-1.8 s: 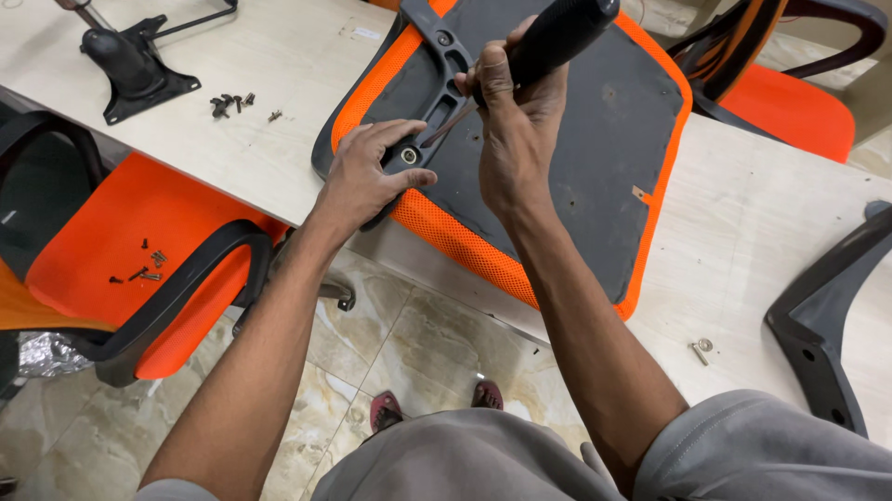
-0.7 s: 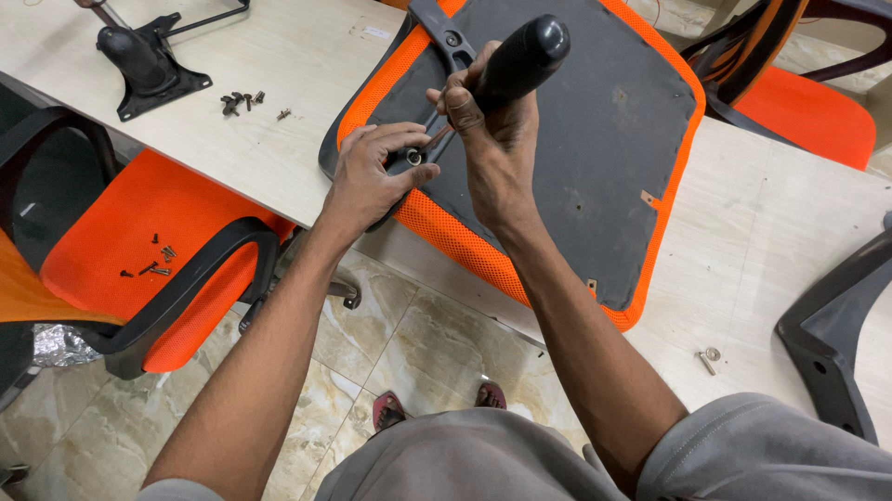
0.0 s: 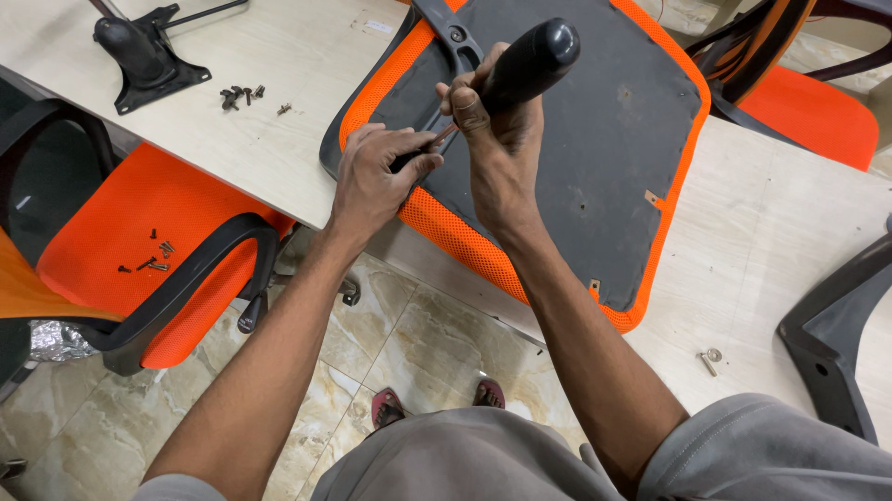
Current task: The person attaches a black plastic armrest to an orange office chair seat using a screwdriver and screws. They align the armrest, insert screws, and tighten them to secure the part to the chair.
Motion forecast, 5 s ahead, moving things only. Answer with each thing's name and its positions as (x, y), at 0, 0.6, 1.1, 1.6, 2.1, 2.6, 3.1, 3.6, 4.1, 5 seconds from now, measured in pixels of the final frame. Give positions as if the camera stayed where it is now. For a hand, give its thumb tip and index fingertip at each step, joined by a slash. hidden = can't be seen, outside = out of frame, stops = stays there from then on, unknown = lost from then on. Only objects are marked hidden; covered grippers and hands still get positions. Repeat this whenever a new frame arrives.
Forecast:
black-handled screwdriver: (505, 84) (491, 86) (500, 95) (499, 88) (468, 65) (469, 109) (475, 108) (486, 96) (489, 96) (522, 100)
right hand: (456, 97)/(471, 84) outside/(492, 82) (551, 0)/(516, 68) outside/(533, 75) outside/(475, 29) outside/(525, 88) outside/(521, 81) outside/(524, 41) outside/(529, 45) outside/(568, 54)

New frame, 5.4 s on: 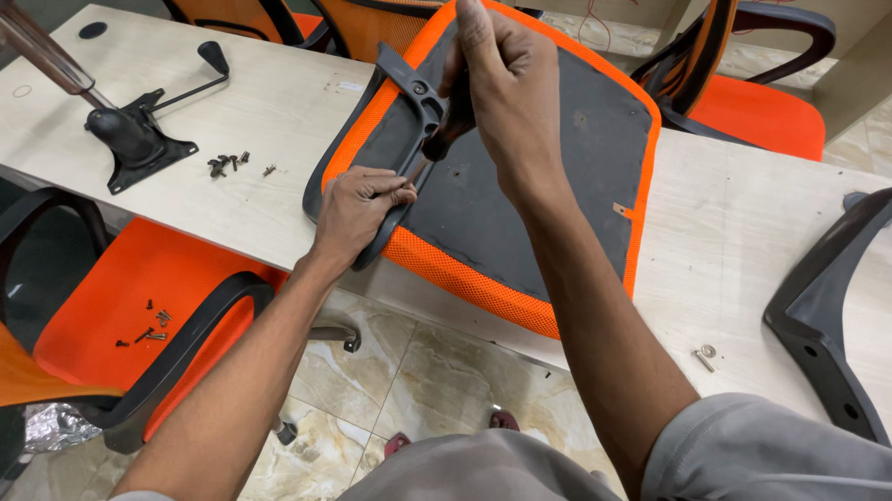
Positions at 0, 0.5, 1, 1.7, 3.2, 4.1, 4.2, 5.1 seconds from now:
black-handled screwdriver: (453, 122) (491, 140) (474, 145) (470, 138) (464, 133) (469, 128) (460, 130) (459, 127)
right hand: (475, 12)/(464, 89) (543, 51)/(526, 118) (486, 59)/(481, 114) (464, 145)/(460, 130) (460, 120)/(477, 99) (460, 93)/(481, 82) (453, 114)/(465, 85) (446, 110)/(458, 80)

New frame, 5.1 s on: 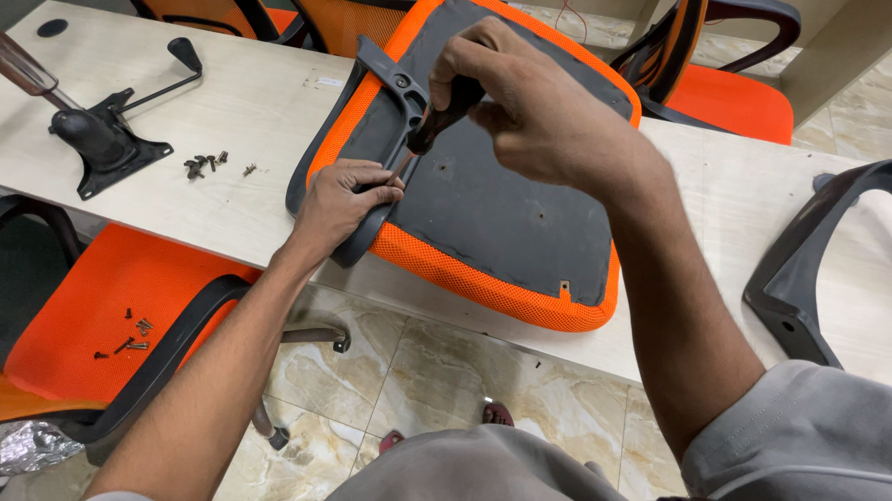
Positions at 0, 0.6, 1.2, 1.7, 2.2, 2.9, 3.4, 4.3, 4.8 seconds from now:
black-handled screwdriver: (447, 110) (455, 119) (468, 124) (468, 127) (453, 117) (452, 119) (441, 112) (446, 112) (446, 117)
right hand: (434, 92)/(445, 63) (445, 77)/(478, 54) (459, 86)/(481, 78) (465, 121)/(471, 91) (437, 119)/(451, 67) (448, 82)/(465, 60) (438, 93)/(449, 55) (426, 121)/(446, 57) (453, 85)/(475, 75)

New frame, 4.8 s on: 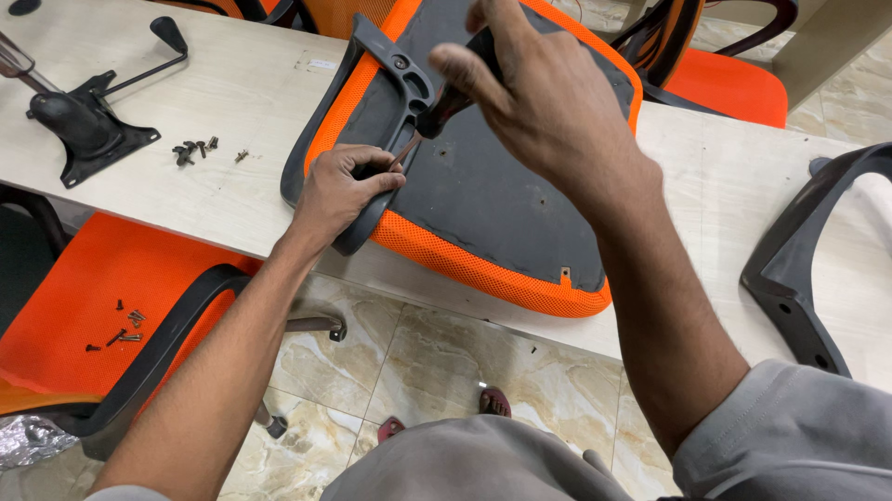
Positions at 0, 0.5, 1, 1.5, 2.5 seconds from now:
black-handled screwdriver: (452, 97) (454, 98) (463, 97) (466, 106) (472, 106)
right hand: (459, 64)/(482, 53) (452, 68)/(480, 38) (446, 110)/(469, 41) (468, 89)/(487, 46) (457, 101)/(465, 45)

